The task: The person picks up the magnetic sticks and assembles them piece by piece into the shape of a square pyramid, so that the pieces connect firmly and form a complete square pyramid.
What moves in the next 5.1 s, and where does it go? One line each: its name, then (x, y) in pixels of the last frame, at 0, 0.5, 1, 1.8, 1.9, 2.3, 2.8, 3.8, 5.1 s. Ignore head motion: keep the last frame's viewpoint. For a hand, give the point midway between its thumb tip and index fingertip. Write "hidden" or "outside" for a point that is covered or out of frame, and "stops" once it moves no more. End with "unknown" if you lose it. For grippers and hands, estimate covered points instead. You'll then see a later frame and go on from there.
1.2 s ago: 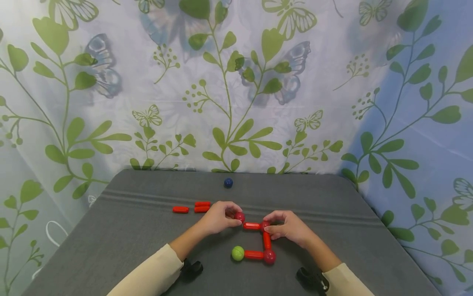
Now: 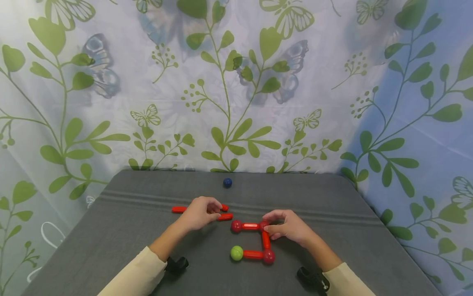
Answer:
red magnetic stick: (179, 210) (179, 210) (180, 210) (197, 214) (204, 218) (221, 229) (231, 233) (236, 236) (236, 236)
left hand: (224, 215) (190, 207) (186, 212) (204, 218) (210, 220) (228, 228) (235, 231) (240, 236) (206, 201)

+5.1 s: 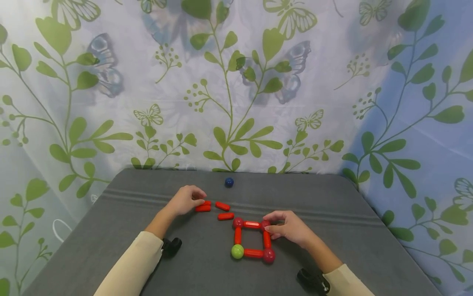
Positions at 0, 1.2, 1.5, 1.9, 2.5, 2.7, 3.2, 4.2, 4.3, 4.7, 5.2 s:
magnetic stick and ball frame: (267, 240) (266, 240) (267, 240) (269, 238) (270, 237) (270, 237) (271, 237) (270, 237) (268, 236) (264, 229) (263, 229)
red magnetic ball: (238, 224) (238, 224) (238, 224) (241, 222) (243, 221) (243, 221) (243, 221) (242, 222) (241, 224) (234, 234) (233, 236)
red magnetic stick: (238, 236) (238, 236) (238, 236) (241, 234) (242, 234) (242, 234) (241, 233) (240, 233) (239, 234) (243, 246) (242, 247)
red magnetic stick: (205, 203) (204, 201) (206, 199) (215, 199) (233, 217) (238, 222) (244, 235) (244, 239) (244, 241) (255, 248) (255, 249)
left hand: (207, 200) (210, 204) (210, 201) (220, 202) (237, 220) (243, 227) (248, 238) (248, 226) (246, 227) (240, 238) (235, 236)
right hand: (267, 226) (267, 226) (267, 225) (270, 224) (271, 223) (271, 223) (271, 223) (272, 231) (274, 239) stops

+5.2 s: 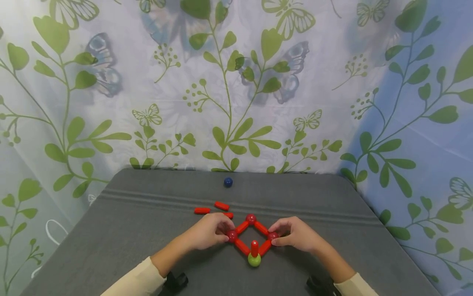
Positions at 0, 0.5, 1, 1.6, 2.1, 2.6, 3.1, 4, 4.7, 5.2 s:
magnetic stick and ball frame: (262, 229) (262, 228) (261, 228) (262, 228) (261, 228) (262, 228) (262, 228) (262, 227) (259, 224) (249, 223)
red magnetic ball: (232, 235) (231, 236) (231, 236) (231, 236) (231, 236) (231, 236) (231, 236) (231, 236) (232, 238) (237, 252)
red magnetic stick: (242, 247) (242, 247) (242, 247) (242, 247) (242, 247) (242, 247) (242, 247) (242, 247) (243, 246) (252, 250)
red magnetic stick: (254, 248) (254, 248) (254, 248) (254, 248) (254, 248) (254, 248) (254, 248) (254, 248) (257, 245) (268, 242)
red magnetic stick: (202, 210) (203, 210) (203, 210) (203, 209) (203, 209) (209, 211) (219, 214) (233, 223) (232, 227) (238, 243)
left hand: (234, 236) (215, 213) (207, 204) (209, 212) (209, 213) (214, 215) (224, 219) (237, 225) (237, 236) (241, 252)
right hand: (274, 239) (275, 239) (275, 239) (275, 239) (275, 239) (275, 239) (275, 239) (275, 239) (274, 234) (271, 252)

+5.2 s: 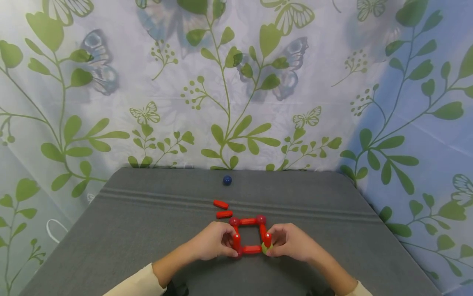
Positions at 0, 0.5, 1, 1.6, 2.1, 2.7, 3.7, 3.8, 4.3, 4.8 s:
magnetic stick and ball frame: (248, 221) (240, 224) stops
red magnetic ball: (236, 251) (247, 260) stops
red magnetic stick: (268, 240) (270, 232) (270, 231) (271, 228) stops
red magnetic stick: (236, 242) (247, 249) (249, 246) stops
left hand: (240, 251) (246, 256) (232, 219) (230, 212) (232, 215) (231, 217) (232, 215) (232, 215) (234, 216) (234, 221)
right hand: (271, 250) (271, 241) (272, 241) (272, 238) stops

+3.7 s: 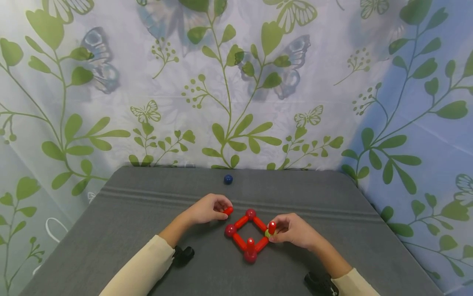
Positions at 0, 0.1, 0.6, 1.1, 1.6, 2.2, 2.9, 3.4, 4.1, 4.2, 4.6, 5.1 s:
magnetic stick and ball frame: (240, 222) (240, 222) (240, 223) (241, 221) (241, 221) (236, 222) (235, 230) (235, 236) stops
red magnetic ball: (250, 256) (250, 256) (250, 256) (250, 256) (251, 256) (260, 249) (268, 232) stops
red magnetic stick: (261, 244) (261, 244) (261, 244) (261, 244) (262, 243) (264, 231) (257, 221) stops
red magnetic stick: (272, 227) (272, 227) (272, 228) (272, 227) (271, 226) (267, 215) (250, 204) stops
red magnetic stick: (251, 245) (251, 245) (251, 245) (251, 245) (251, 245) (261, 241) (270, 224) stops
red magnetic stick: (228, 210) (228, 211) (230, 214) (231, 219) (231, 222) (231, 228) (246, 240) stops
left hand: (233, 214) (233, 214) (234, 216) (235, 221) (237, 231) (235, 238) (244, 251) (233, 227) (228, 201) stops
right hand: (274, 237) (274, 238) (274, 237) (274, 237) (273, 234) (268, 247) (269, 234) stops

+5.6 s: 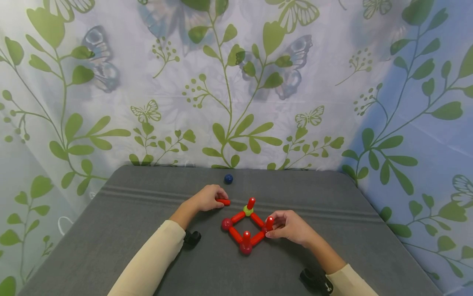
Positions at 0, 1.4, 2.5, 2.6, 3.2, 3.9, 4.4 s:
red magnetic ball: (268, 231) (268, 231) (267, 228) (267, 227) (259, 218) stops
red magnetic stick: (258, 220) (258, 220) (256, 219) (255, 218) (246, 215) stops
red magnetic stick: (251, 203) (251, 203) (248, 203) (246, 202) (235, 204) stops
red magnetic stick: (270, 223) (270, 223) (269, 220) (268, 219) (261, 209) stops
red magnetic stick: (247, 238) (247, 238) (248, 238) (249, 237) (258, 234) stops
red magnetic stick: (223, 201) (227, 203) (229, 218) (227, 218) (227, 228) stops
left hand: (228, 204) (231, 206) (234, 224) (233, 226) (232, 238) stops
right hand: (271, 231) (271, 232) (271, 229) (271, 228) (262, 244) stops

